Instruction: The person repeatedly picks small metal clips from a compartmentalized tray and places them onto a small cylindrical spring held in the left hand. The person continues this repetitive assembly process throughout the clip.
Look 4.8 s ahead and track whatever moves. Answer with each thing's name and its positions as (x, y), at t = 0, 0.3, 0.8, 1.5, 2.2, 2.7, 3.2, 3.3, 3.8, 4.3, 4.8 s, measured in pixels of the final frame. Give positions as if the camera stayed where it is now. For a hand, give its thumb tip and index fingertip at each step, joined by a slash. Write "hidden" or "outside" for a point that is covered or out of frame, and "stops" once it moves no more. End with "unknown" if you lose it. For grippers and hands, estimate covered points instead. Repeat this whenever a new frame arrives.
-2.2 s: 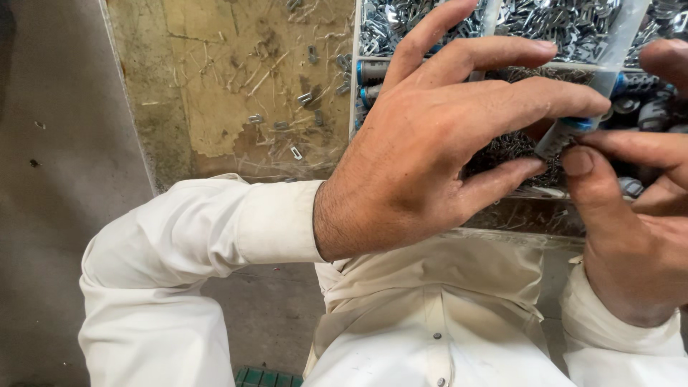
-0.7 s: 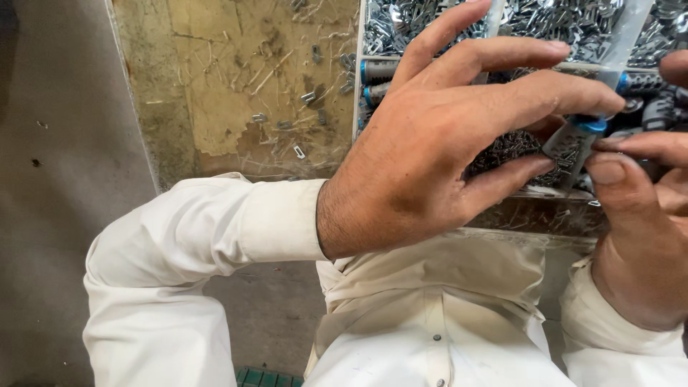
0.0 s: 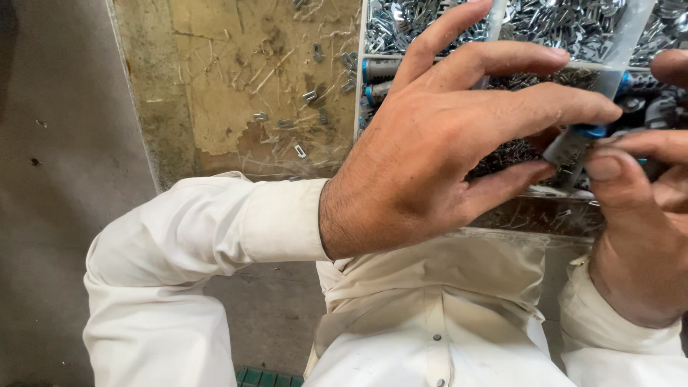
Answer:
grey lock cylinder with blue cap: (573, 144) (574, 146) (574, 142) (568, 122) (508, 342) (490, 336) (494, 319) (494, 312) (460, 260) (473, 266) (478, 274)
left hand: (544, 169)/(610, 108) (539, 177)/(605, 114) (547, 175)/(609, 113) (535, 148)/(599, 89) (500, 365)/(515, 324) (483, 358)/(497, 317) (487, 343)/(502, 297) (487, 335)/(503, 290) (462, 286)/(457, 232) (472, 291)/(471, 243) (472, 295)/(485, 251)
right hand: (587, 160)/(598, 159) (609, 173)/(600, 166) (604, 171)/(602, 167) (579, 151)/(572, 140) outside outside (661, 194)/(682, 187) (669, 208)/(680, 183) (504, 237)/(516, 219) (493, 275)/(505, 265) (492, 276)/(503, 267)

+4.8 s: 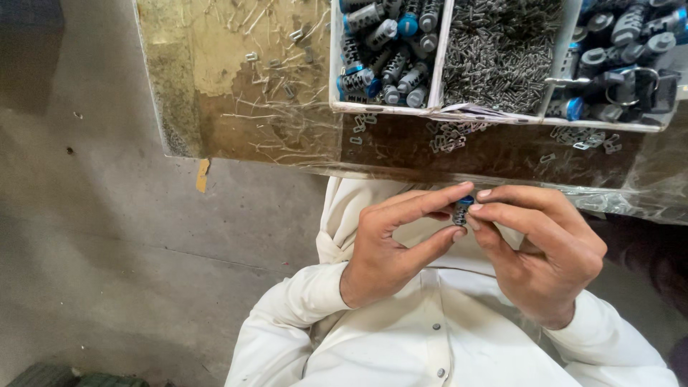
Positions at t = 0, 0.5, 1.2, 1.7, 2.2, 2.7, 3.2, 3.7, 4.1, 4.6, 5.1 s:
grey lock cylinder with blue cap: (461, 211) (429, 207) (368, 189) (369, 188) (374, 188) (385, 189) (408, 200) (418, 200) (380, 188) (424, 201) (440, 207)
left hand: (456, 235)/(466, 183) (428, 233)/(428, 184) (377, 212)/(363, 166) (376, 211)/(366, 165) (381, 211)/(371, 165) (389, 213)/(383, 167) (411, 225)/(406, 175) (418, 224)/(415, 178) (388, 209)/(375, 162) (426, 226)/(422, 176) (438, 230)/(439, 180)
right hand: (475, 214)/(485, 201) (450, 199)/(453, 183) (394, 159)/(387, 130) (393, 151)/(384, 123) (412, 160)/(408, 133) (418, 180)/(428, 153) (430, 200)/(441, 185) (423, 201)/(435, 188) (414, 187)/(407, 159) (441, 208)/(446, 192) (450, 210)/(459, 198)

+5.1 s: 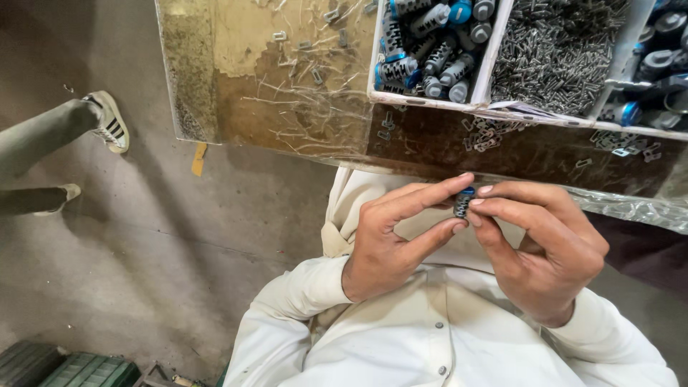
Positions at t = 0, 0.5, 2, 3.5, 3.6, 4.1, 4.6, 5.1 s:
grey lock cylinder with blue cap: (463, 203) (447, 194) (475, 203) (497, 212) (493, 208) (492, 210) (451, 196) (467, 203)
left hand: (459, 227)/(466, 176) (446, 220)/(446, 170) (469, 230)/(474, 182) (490, 239)/(499, 185) (488, 236)/(493, 182) (482, 236)/(494, 186) (450, 221)/(448, 170) (463, 230)/(465, 179)
right hand: (474, 207)/(486, 195) (476, 187)/(477, 164) (484, 209)/(498, 198) (518, 216)/(536, 205) (523, 222)/(537, 211) (517, 223)/(521, 209) (486, 186)/(486, 166) (488, 203)/(504, 196)

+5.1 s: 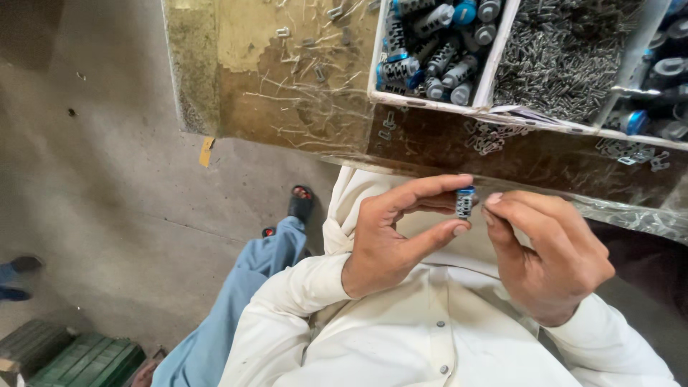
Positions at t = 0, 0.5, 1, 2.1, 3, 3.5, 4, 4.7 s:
grey lock cylinder with blue cap: (464, 203) (470, 205) (475, 208) (490, 220) (472, 224) (463, 223) hidden hidden
bunch of black-headed keys: (667, 103) (667, 103) (667, 103) (667, 103) (545, 222) (506, 228) hidden hidden
left hand: (460, 230)/(463, 179) (466, 234)/(466, 185) (468, 233)/(473, 180) (474, 239)/(486, 211) (462, 241)/(472, 213) (461, 235)/(470, 206) (437, 58)/(437, 9) (490, 236)/(497, 213)
right hand: (486, 204)/(502, 197) (495, 210)/(510, 202) (487, 209)/(499, 198) (490, 223)/(508, 198) (547, 212)/(544, 195) (485, 223)/(490, 198) (546, 216)/(561, 171) (509, 216)/(515, 193)

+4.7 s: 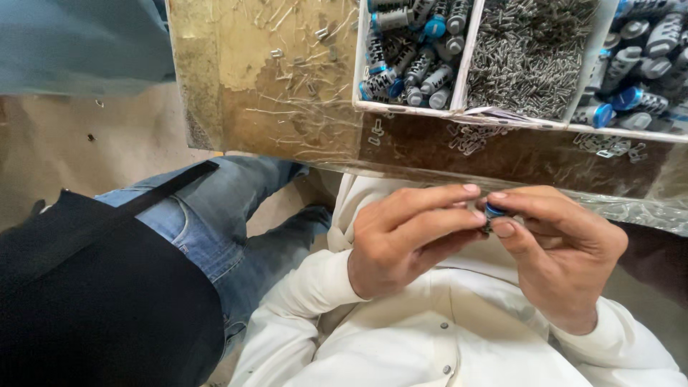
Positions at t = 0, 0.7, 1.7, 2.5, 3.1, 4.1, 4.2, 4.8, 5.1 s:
grey lock cylinder with blue cap: (491, 217) outside (536, 13) (539, 16) (543, 10) (543, 3) stops
left hand: (478, 234)/(480, 210) (532, 32)/outside (516, 54)/outside (518, 56)/outside (521, 57)/outside (522, 48)/outside (524, 48)/outside (522, 39)/outside (517, 49)/outside
right hand: (499, 215)/(504, 194) (567, 100)/(578, 60) (559, 54)/(573, 49) (570, 72)/(582, 65) (582, 53)/(583, 68) (581, 69)/(585, 76) (579, 72)/(585, 75) (541, 80)/(566, 62) (559, 69)/(571, 52)

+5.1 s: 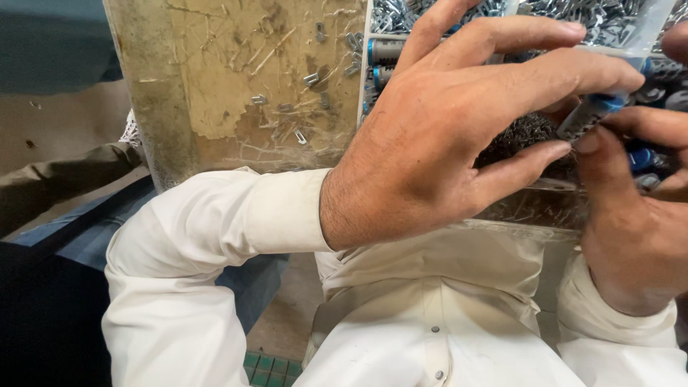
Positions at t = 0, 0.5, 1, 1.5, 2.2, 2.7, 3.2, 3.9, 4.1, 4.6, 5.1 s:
grey lock cylinder with blue cap: (589, 115) (584, 110) (586, 126) (584, 129) (591, 115) (591, 124) (582, 124) (583, 100) (598, 98) (567, 347) (498, 296)
left hand: (549, 149)/(621, 81) (552, 147)/(629, 70) (554, 165)/(613, 92) (557, 164)/(607, 90) (554, 151)/(620, 90) (565, 157)/(631, 90) (553, 159)/(615, 87) (551, 134)/(622, 66) (562, 125)/(635, 54) (547, 367)/(577, 334) (491, 315)/(505, 277)
right hand: (580, 138)/(595, 123) (618, 154)/(618, 148) (618, 157)/(609, 154) (616, 158)/(610, 149) (623, 139)/(613, 132) (597, 142)/(604, 134) (604, 156)/(595, 153) (607, 140)/(593, 126) (616, 182)/(628, 144) outside outside

